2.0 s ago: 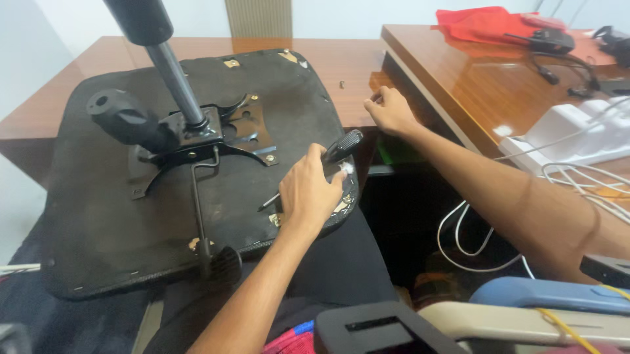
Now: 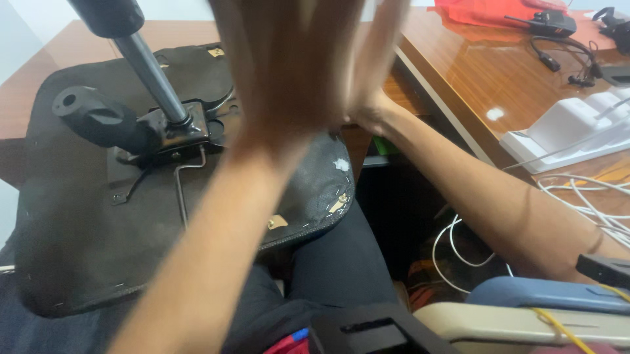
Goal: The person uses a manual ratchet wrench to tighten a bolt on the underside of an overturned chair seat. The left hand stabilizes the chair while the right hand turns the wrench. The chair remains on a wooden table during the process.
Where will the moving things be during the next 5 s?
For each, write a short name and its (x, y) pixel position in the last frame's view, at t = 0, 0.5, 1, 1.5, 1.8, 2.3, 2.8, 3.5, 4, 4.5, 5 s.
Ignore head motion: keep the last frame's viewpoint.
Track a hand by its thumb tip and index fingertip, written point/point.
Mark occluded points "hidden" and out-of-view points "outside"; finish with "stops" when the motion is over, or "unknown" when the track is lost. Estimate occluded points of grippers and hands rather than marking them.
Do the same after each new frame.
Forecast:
black office chair seat with metal post: (182, 169) (182, 169) (182, 169) (182, 169) (182, 169) (182, 169) (182, 169) (143, 199) (145, 187) (152, 176) (151, 179)
black-handled screwdriver: hidden (321, 122) (319, 164) (320, 169) (319, 166) (318, 167) (272, 143) (157, 175) (189, 165) (227, 139) (236, 147)
small metal bolt: (355, 93) (355, 93) (355, 93) (359, 117) (361, 131) hidden hidden hidden hidden hidden hidden
left hand: (353, 30)/outside (322, 137)/(311, 135) (322, 175)/(312, 171) (323, 178)/(314, 177) (321, 178)/(312, 173) (320, 171)/(313, 176) (267, 151)/(268, 153) (179, 175)/(159, 184) (198, 172)/(196, 185) (234, 149)/(226, 160) (247, 150)/(235, 162)
right hand: (338, 65)/(330, 78) (375, 50)/(356, 68) (373, 110)/(386, 86) (372, 113)/(380, 95) (391, 112)/(385, 110) (371, 98)/(373, 86) (311, 132)/(313, 115) (267, 263)/(269, 202) (288, 249)/(303, 211) (317, 189)/(336, 171) (323, 180)/(339, 167)

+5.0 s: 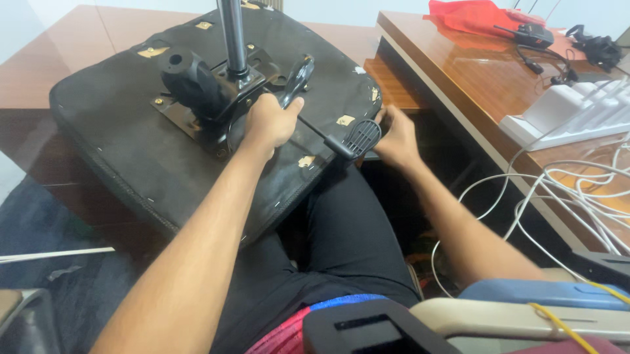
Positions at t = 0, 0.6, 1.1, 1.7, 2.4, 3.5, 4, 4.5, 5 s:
black office chair seat with metal post: (219, 113) (221, 119) (226, 133) (218, 153) stops
black-handled screwdriver: (288, 96) (267, 152) (267, 175) (298, 182) (298, 163) (321, 172) (321, 167) (351, 115) (355, 120)
left hand: (300, 98)/(284, 112) (277, 148)/(269, 166) (278, 174)/(271, 204) (309, 185)/(303, 208) (310, 162)/(303, 177) (324, 182)/(318, 175) (329, 184)/(320, 173) (328, 182)/(327, 176) (327, 183)/(327, 175)
right hand: (359, 135)/(374, 124) (316, 181)/(315, 202) (296, 182)/(279, 193) (317, 189)/(300, 207) (352, 204)/(338, 196) (328, 179)/(339, 167) (318, 156)/(341, 138) (346, 100)/(369, 61) (348, 104)/(381, 47)

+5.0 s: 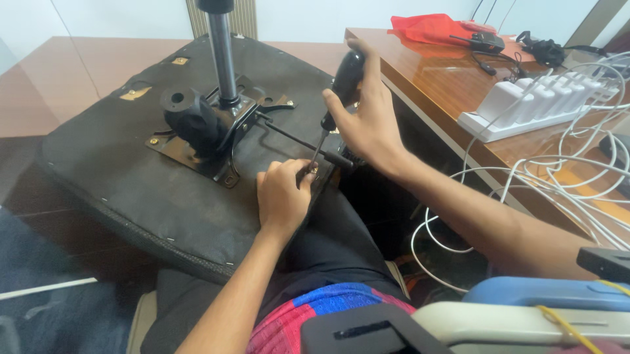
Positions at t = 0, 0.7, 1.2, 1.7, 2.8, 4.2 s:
black-handled screwdriver: (335, 108) (355, 120) (350, 124) (345, 124) (344, 126) (349, 124)
left hand: (313, 173)/(313, 166) (316, 178)/(315, 171) (315, 177)/(313, 174) (314, 173)/(310, 170) (323, 174)/(310, 180) (323, 175)/(310, 180)
right hand: (328, 94)/(354, 39) (349, 105)/(394, 60) (340, 114)/(382, 68) (333, 116)/(375, 72) (332, 120)/(371, 70) (341, 112)/(381, 69)

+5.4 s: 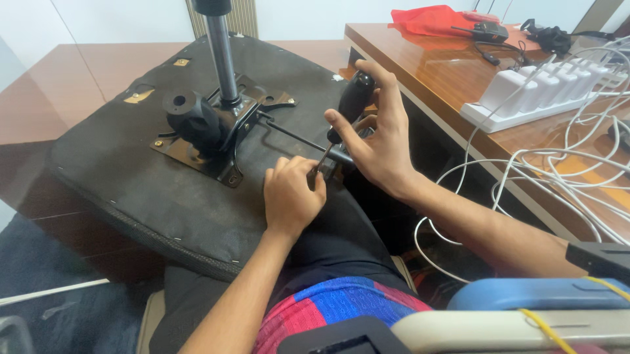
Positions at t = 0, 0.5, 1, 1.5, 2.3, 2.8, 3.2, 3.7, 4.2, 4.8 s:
right hand: (329, 113)/(359, 62) (351, 116)/(360, 71) (342, 96)/(346, 68) (335, 110)/(342, 75) (342, 106)/(357, 74) (343, 106)/(359, 77) (340, 108)/(356, 76) (335, 110)/(352, 77) (334, 107)/(350, 72) (330, 110)/(351, 74)

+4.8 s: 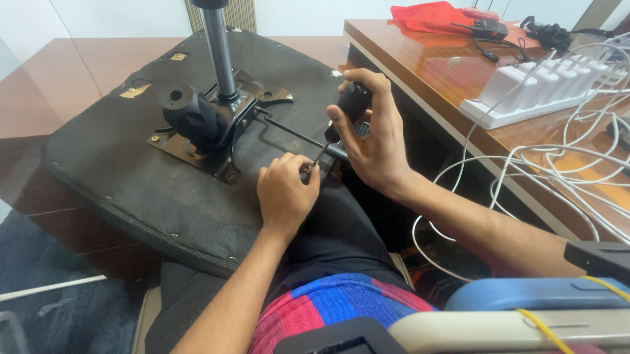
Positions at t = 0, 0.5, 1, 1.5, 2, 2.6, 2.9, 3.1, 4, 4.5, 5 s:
right hand: (329, 108)/(350, 72) (331, 109)/(351, 75) (339, 104)/(361, 70) (338, 102)/(361, 67) (331, 108)/(354, 72) (326, 111)/(340, 76) (338, 103)/(344, 70) (350, 107)/(351, 84) (337, 96)/(338, 79) (340, 110)/(343, 82) (336, 105)/(341, 79)

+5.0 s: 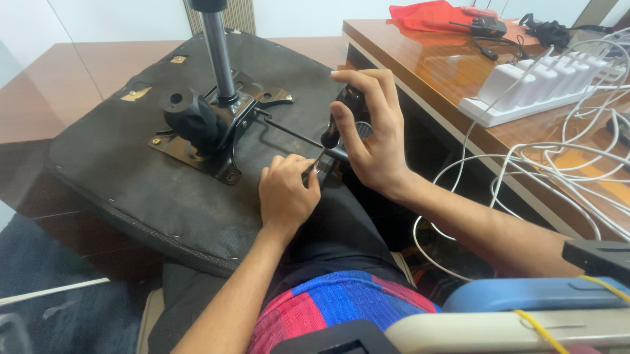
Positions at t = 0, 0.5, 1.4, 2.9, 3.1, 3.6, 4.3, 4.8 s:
right hand: (334, 105)/(339, 79) (354, 104)/(348, 77) (350, 98)/(350, 71) (360, 94)/(364, 71) stops

